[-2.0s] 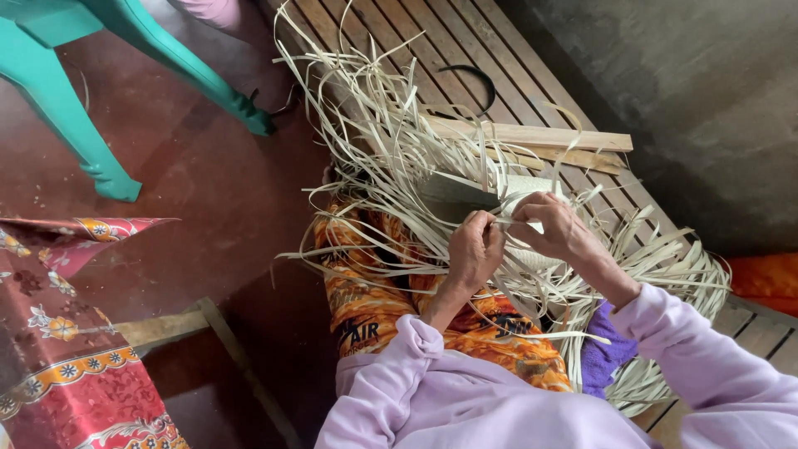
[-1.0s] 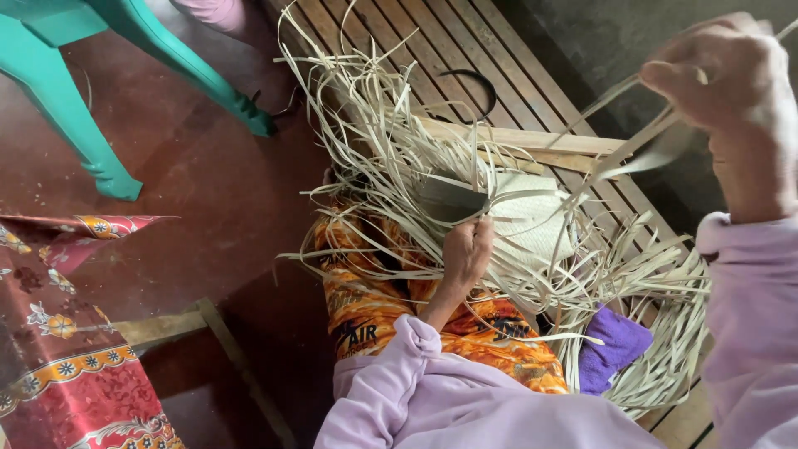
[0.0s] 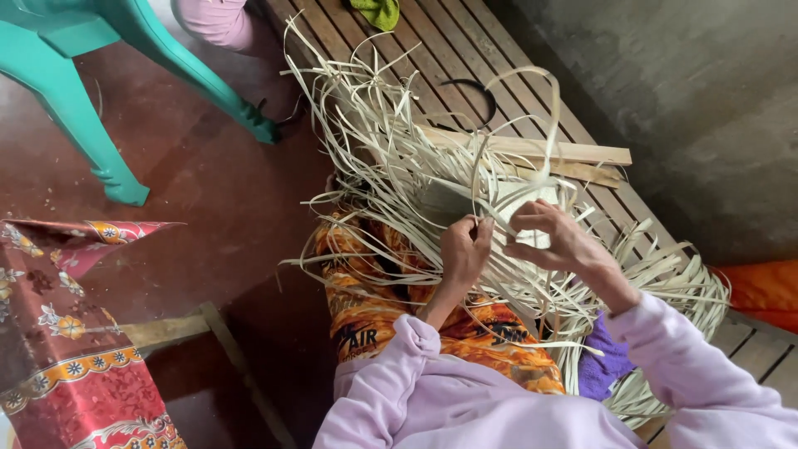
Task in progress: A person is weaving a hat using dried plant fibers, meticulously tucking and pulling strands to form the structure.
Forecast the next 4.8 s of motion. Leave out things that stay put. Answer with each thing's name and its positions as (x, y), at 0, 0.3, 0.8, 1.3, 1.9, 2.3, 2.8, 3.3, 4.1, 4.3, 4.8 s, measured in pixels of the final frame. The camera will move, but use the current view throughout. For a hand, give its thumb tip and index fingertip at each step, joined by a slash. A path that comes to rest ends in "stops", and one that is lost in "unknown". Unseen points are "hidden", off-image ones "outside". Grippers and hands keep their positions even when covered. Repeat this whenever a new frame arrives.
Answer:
partly woven straw hat with loose fiber ends: (501, 212) (507, 225) (493, 220) (496, 204) (505, 222) (503, 218) (503, 214) (514, 216) (526, 237) (520, 239) (521, 263)
left hand: (489, 222)/(488, 238) (489, 215)/(478, 237) (479, 215)/(481, 238) (505, 247)/(508, 250) (476, 225)/(469, 232) (472, 232)/(470, 242) (476, 239)/(477, 238) (486, 231)/(487, 239) (497, 240)/(500, 245) (499, 251)/(499, 256) (495, 260)/(496, 267)
right hand: (507, 250)/(513, 248) (708, 286)/(658, 260) (505, 226)/(502, 209) (503, 232)/(500, 223) (562, 207)/(566, 195) (514, 217)/(507, 213) (480, 237)/(480, 232) (493, 242)/(494, 241) (582, 204)/(572, 199) (568, 190)/(554, 198) (581, 252)/(567, 243)

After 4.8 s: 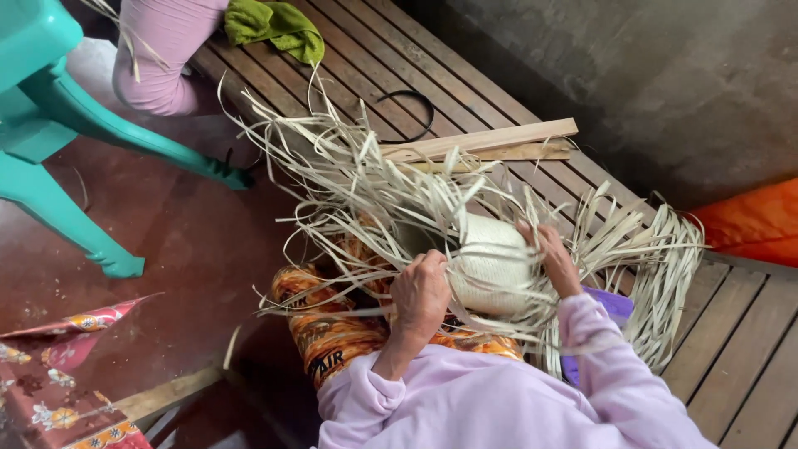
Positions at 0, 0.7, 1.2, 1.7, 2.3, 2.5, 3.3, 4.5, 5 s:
partly woven straw hat with loose fiber ends: (474, 257) (493, 246) (501, 236) (506, 240) (505, 245) (497, 248) (503, 270) (525, 261) (524, 263)
left hand: (440, 262)/(443, 268) (469, 264)/(469, 269) (473, 263)/(475, 269) (479, 265)/(479, 272) (476, 266)/(479, 270) (468, 267)/(471, 271) (477, 281)/(478, 287) (492, 284)/(494, 289) (494, 290)/(491, 292)
right hand: (532, 233)/(520, 225) (518, 304)/(531, 286) (522, 303)/(534, 277) (522, 305)/(534, 277) (530, 299)/(536, 273) (557, 276)/(553, 257) (520, 253)/(514, 256) (493, 298)/(502, 302) (507, 285)/(505, 304)

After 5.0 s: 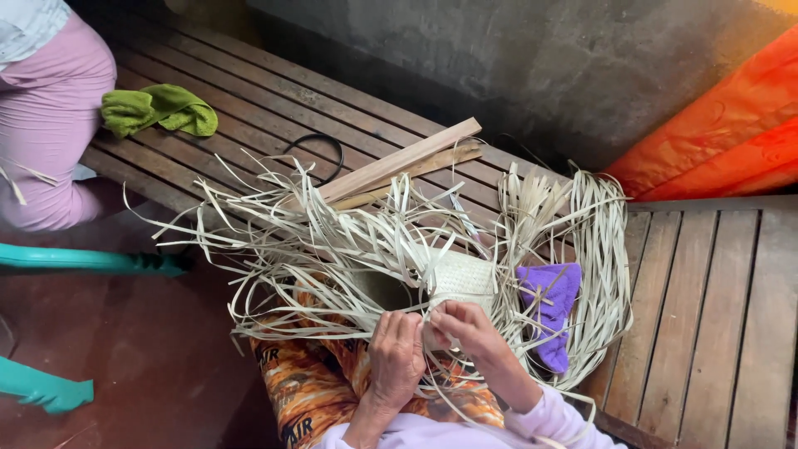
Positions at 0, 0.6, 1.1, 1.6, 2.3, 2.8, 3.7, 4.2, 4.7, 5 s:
left hand: (420, 322)/(420, 324) (410, 313)/(412, 313) (406, 309)/(413, 306) (397, 317)/(404, 313) (404, 312)/(408, 309) (418, 311)/(414, 318) (407, 313)/(417, 307) (410, 307)/(413, 313) (417, 305)/(422, 313) (414, 302)/(411, 300)
right hand: (429, 315)/(434, 333) (419, 310)/(420, 301) (420, 318)/(419, 311) (421, 342)/(430, 337) (425, 314)/(438, 317) (433, 301)/(425, 312) (424, 311)/(420, 296) (476, 309)/(470, 300) (583, 167)/(624, 138) (511, 269)/(530, 250)

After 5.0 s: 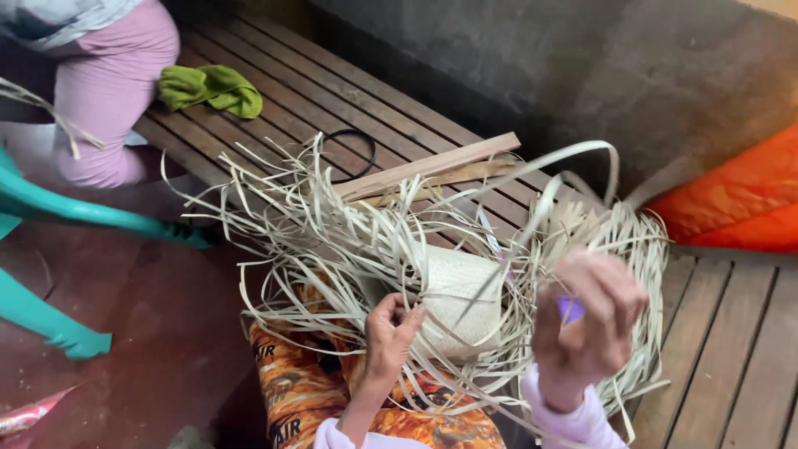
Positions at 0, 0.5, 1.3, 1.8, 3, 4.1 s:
partly woven straw hat with loose fiber ends: (441, 297) (440, 285) (443, 285) (445, 291) (437, 282) (441, 280)
left hand: (424, 307)/(421, 305) (418, 306)/(418, 308) (416, 296)/(416, 308) (438, 303)/(420, 304) (308, 313)/(254, 308) (385, 319)/(388, 319)
right hand: (531, 285)/(555, 268) (425, 307)/(421, 295) (433, 328)/(441, 330) (565, 361)/(565, 362) (396, 325)/(392, 303) (398, 309)/(395, 297)

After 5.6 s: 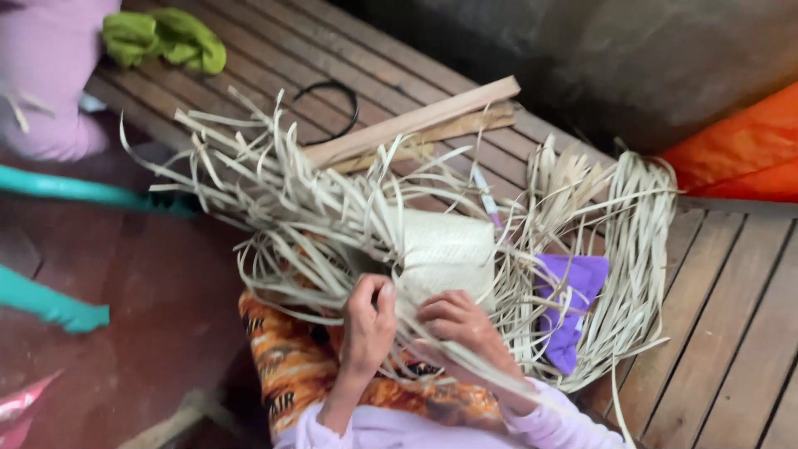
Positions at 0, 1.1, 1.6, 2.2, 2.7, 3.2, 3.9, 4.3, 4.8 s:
partly woven straw hat with loose fiber ends: (429, 257) (416, 260) (419, 258) (421, 260) (418, 266) (416, 270) (418, 273) (418, 262) (414, 251)
left hand: (385, 288)/(389, 295) (405, 301)/(396, 305) (386, 283)/(390, 288) (394, 282)/(396, 287) (408, 284)/(399, 291) (398, 270)/(397, 288) (396, 269)/(402, 280) (399, 274)/(403, 279) (405, 267)/(400, 274)
right hand: (411, 346)/(415, 334) (396, 285)/(404, 299) (388, 280)/(387, 276) (419, 300)/(431, 303) (436, 301)/(412, 280) (406, 284)/(405, 286) (649, 194)/(627, 191) (394, 281)/(395, 283) (453, 402)/(410, 350)

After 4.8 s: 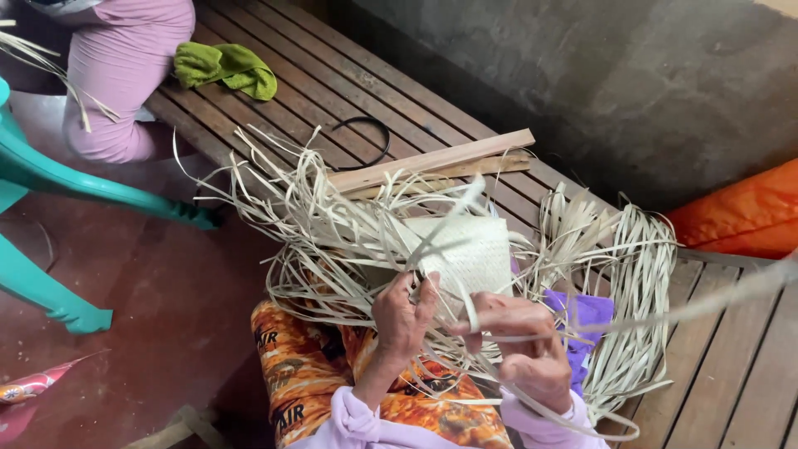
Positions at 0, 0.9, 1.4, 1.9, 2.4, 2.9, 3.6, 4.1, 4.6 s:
partly woven straw hat with loose fiber ends: (449, 257) (437, 267) (439, 270) (448, 275) (461, 271) (449, 271) (442, 277) (441, 277) (448, 280)
left hand: (432, 278)/(425, 286) (411, 278)/(415, 293) (331, 295)/(324, 326) (343, 277)/(352, 267) (402, 231)/(386, 240) (408, 276)/(399, 287) (397, 303)/(397, 308) (398, 304)/(402, 306) (404, 296)/(406, 302)
right hand: (493, 373)/(453, 331) (424, 296)/(421, 269) (421, 301)/(426, 286) (436, 317)/(442, 320) (442, 298)/(445, 300) (425, 303)/(427, 304) (406, 314)/(399, 285) (406, 329)/(402, 322) (414, 336)/(405, 322)

